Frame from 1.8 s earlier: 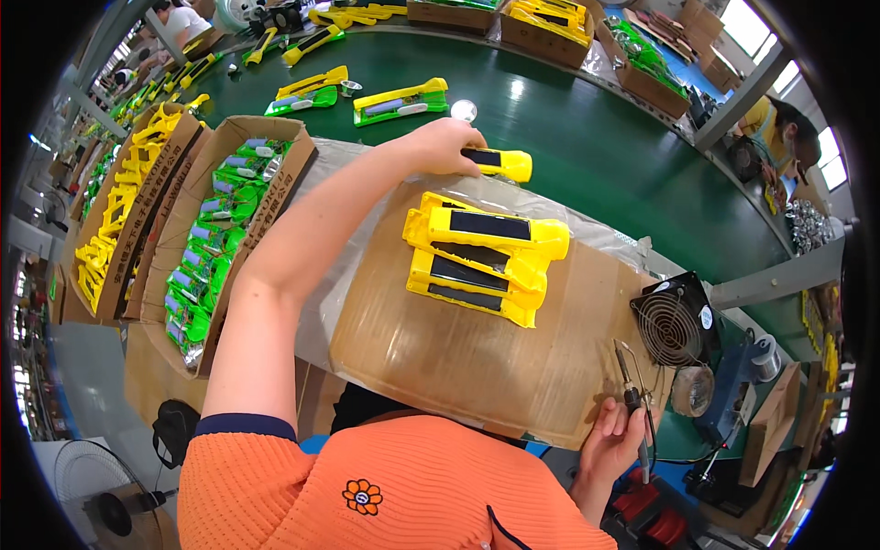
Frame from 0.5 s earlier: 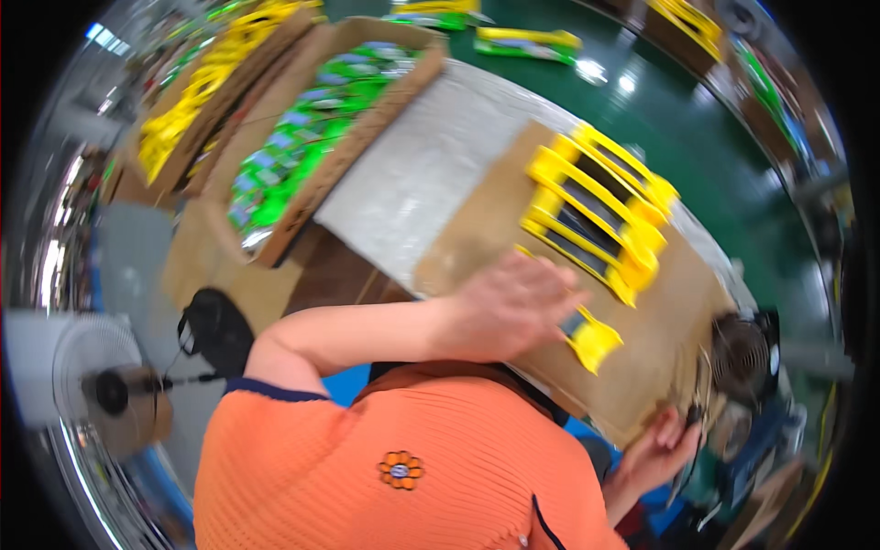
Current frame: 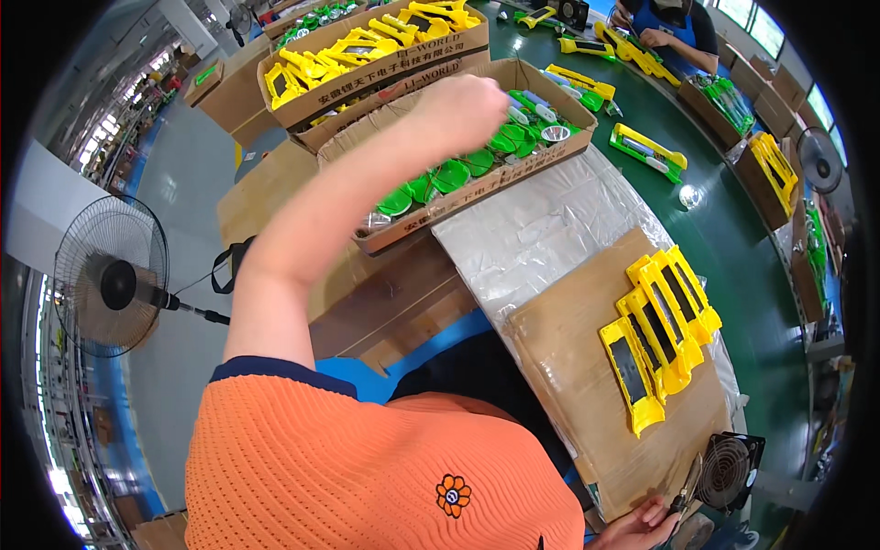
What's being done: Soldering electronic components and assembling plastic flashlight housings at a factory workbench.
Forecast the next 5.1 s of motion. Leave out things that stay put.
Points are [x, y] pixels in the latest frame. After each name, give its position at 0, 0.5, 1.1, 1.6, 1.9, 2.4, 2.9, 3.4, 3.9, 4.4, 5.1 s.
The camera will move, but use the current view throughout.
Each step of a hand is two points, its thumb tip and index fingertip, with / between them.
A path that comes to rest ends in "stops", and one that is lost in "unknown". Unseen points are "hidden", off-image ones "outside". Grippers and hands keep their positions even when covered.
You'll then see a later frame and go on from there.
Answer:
soldering iron: [678, 505] [677, 504] [684, 498] [674, 477] [624, 486] [620, 456] [616, 452] [615, 449] [640, 483] [650, 491] [661, 432]
green flashlight shell with circuit board: [492, 135] [491, 130] [587, 269] [597, 382] [596, 382] [595, 387] [595, 397] [596, 397] [597, 397] [601, 387] [596, 387]
left hand: [500, 122]/[500, 119] [468, 130]/[484, 113] [542, 234]/[592, 222] [597, 371]/[618, 357] [603, 383]/[612, 377] [595, 376]/[601, 374] [594, 371]/[592, 368] [597, 374]/[595, 372] [592, 374]/[590, 373] [601, 404]/[615, 405] [612, 344]/[617, 340]
right hand: [681, 515]/[661, 525] [678, 517]/[661, 521] [681, 513]/[677, 512] [674, 493]/[676, 486] [634, 497]/[637, 492] [630, 468]/[636, 468] [623, 462]/[630, 463] [621, 460]/[627, 462] [650, 494]/[649, 494] [656, 503]/[657, 500] [666, 445]/[667, 447]

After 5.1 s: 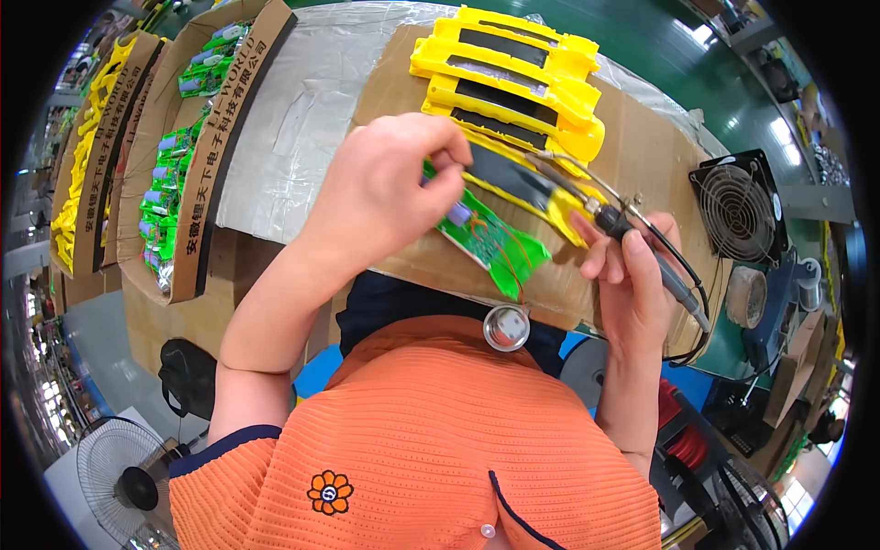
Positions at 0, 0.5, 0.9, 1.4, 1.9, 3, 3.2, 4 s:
soldering iron: [615, 223] [621, 253] [598, 246] [591, 244] [605, 244] [652, 276] [650, 269] [637, 289]
yellow flashlight shell with black panel: [514, 180] [545, 218] [541, 214] [541, 214] [541, 214] [559, 226] [572, 231] [491, 168]
green flashlight shell with circuit board: [477, 230] [484, 258] stops
left hand: [450, 169]/[454, 158] [488, 178]/[487, 180] [488, 178]/[480, 181] [497, 178]/[488, 177] [493, 182]/[491, 183] [498, 197]/[493, 195] [509, 265]/[499, 258] [531, 222]/[523, 214]
right hand: [633, 236]/[638, 235] [639, 256]/[643, 254] [618, 249]/[626, 248] [606, 248]/[621, 246] [620, 245]/[628, 245] [670, 284]/[665, 286] [673, 279]/[666, 283] [653, 296]/[661, 289]

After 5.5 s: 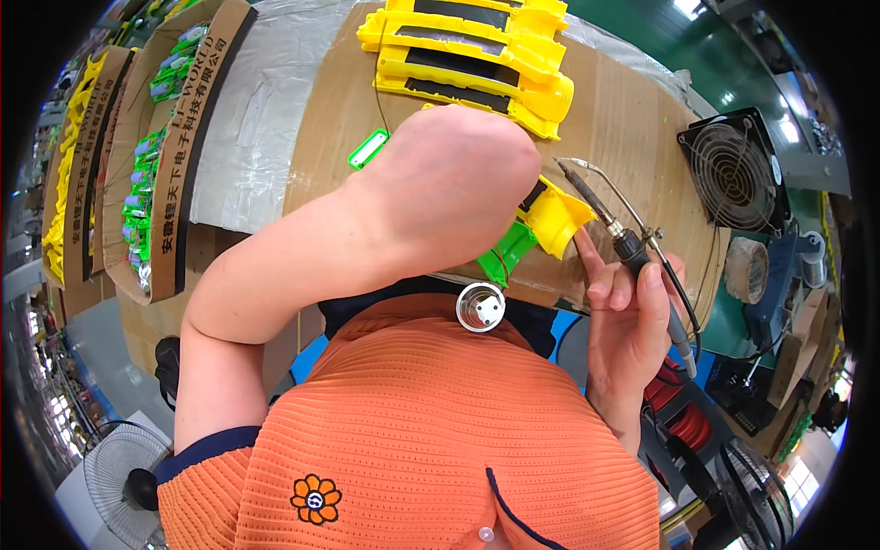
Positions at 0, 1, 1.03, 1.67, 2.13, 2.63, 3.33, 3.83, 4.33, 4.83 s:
soldering iron: [631, 250] [596, 271] [591, 272] [560, 272] [552, 271] [601, 262] [658, 246] [662, 245] [661, 241] [671, 235]
yellow flashlight shell with black panel: [527, 192] [527, 192] [527, 192] [527, 192] [527, 192] [527, 192] [462, 172] outside outside outside
green flashlight shell with circuit board: [496, 245] [496, 245] [496, 245] [435, 199] [438, 198] [441, 201] [438, 207] outside outside outside
yellow flashlight shell with black panel: [463, 66] [463, 66] [463, 66] [463, 66] [463, 66] [463, 66] [463, 66] [463, 66] [466, 79] [447, 151]
left hand: [500, 185]/[490, 177] [374, 165]/[385, 141] [389, 186]/[405, 161] [407, 208]/[418, 198] [406, 213]/[415, 198] [407, 210]/[411, 200] [394, 177]/[434, 134] outside [433, 78]/[436, 64] [352, 89]/[357, 77]
right hand: [650, 264]/[649, 256] [618, 282]/[626, 266] [611, 285]/[621, 267] [575, 279]/[596, 273] [564, 278]/[587, 272] [615, 272]/[627, 265] [673, 260]/[672, 264] [678, 259]/[676, 263] [676, 249]/[674, 262] [686, 251]/[678, 253]

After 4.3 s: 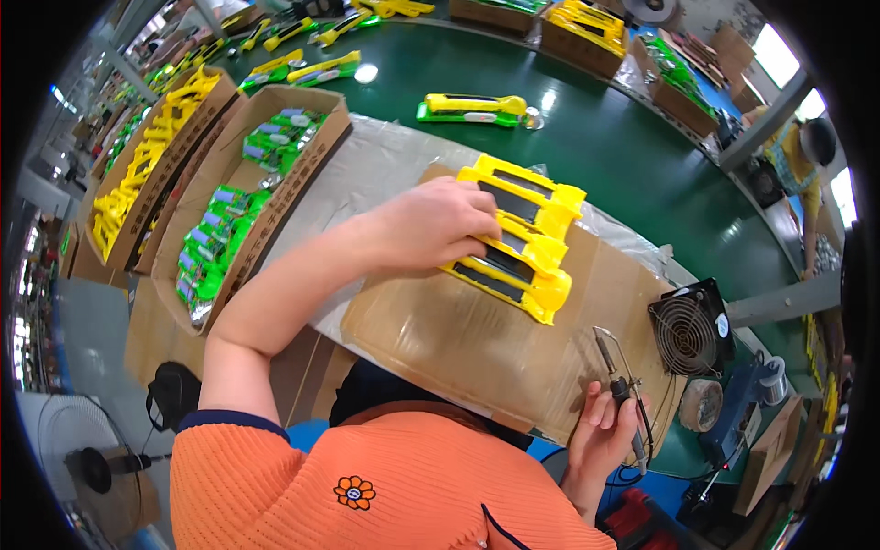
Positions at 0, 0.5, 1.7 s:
yellow flashlight shell with black panel: [505, 261] [480, 314] [480, 314]
green flashlight shell with circuit board: [265, 155] [265, 155] [448, 349]
left hand: [483, 255]/[487, 243] [429, 252]/[433, 241] [395, 339]/[433, 314]

